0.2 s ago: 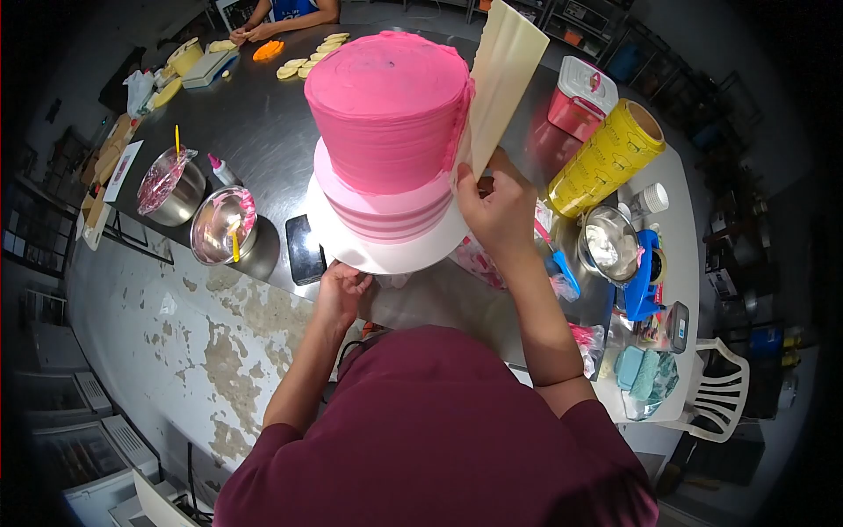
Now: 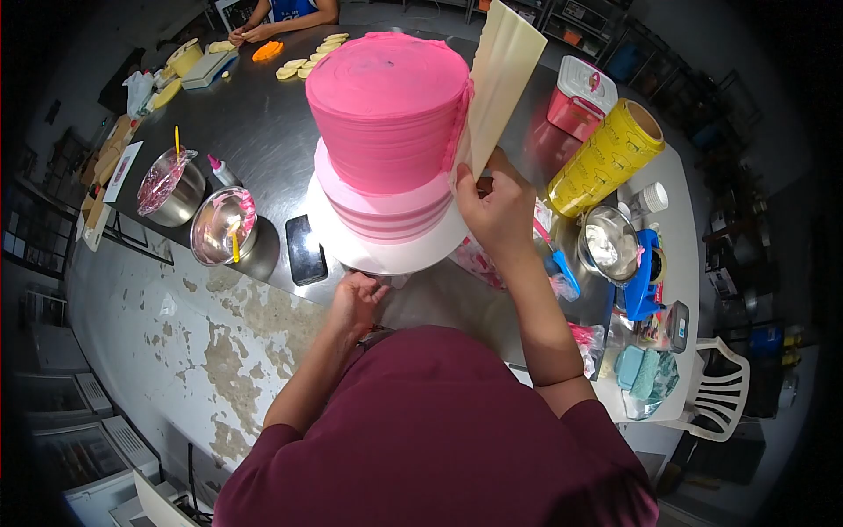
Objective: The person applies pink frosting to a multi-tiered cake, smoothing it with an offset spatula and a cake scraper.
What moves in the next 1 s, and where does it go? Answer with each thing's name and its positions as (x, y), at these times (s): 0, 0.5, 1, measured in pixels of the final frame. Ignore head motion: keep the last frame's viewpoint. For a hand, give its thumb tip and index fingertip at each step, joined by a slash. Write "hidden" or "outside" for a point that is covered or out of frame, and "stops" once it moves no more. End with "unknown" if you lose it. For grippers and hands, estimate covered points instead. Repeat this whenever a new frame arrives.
left hand: (372, 280)/(372, 272) (352, 271)/(350, 249) (390, 296)/(394, 275)

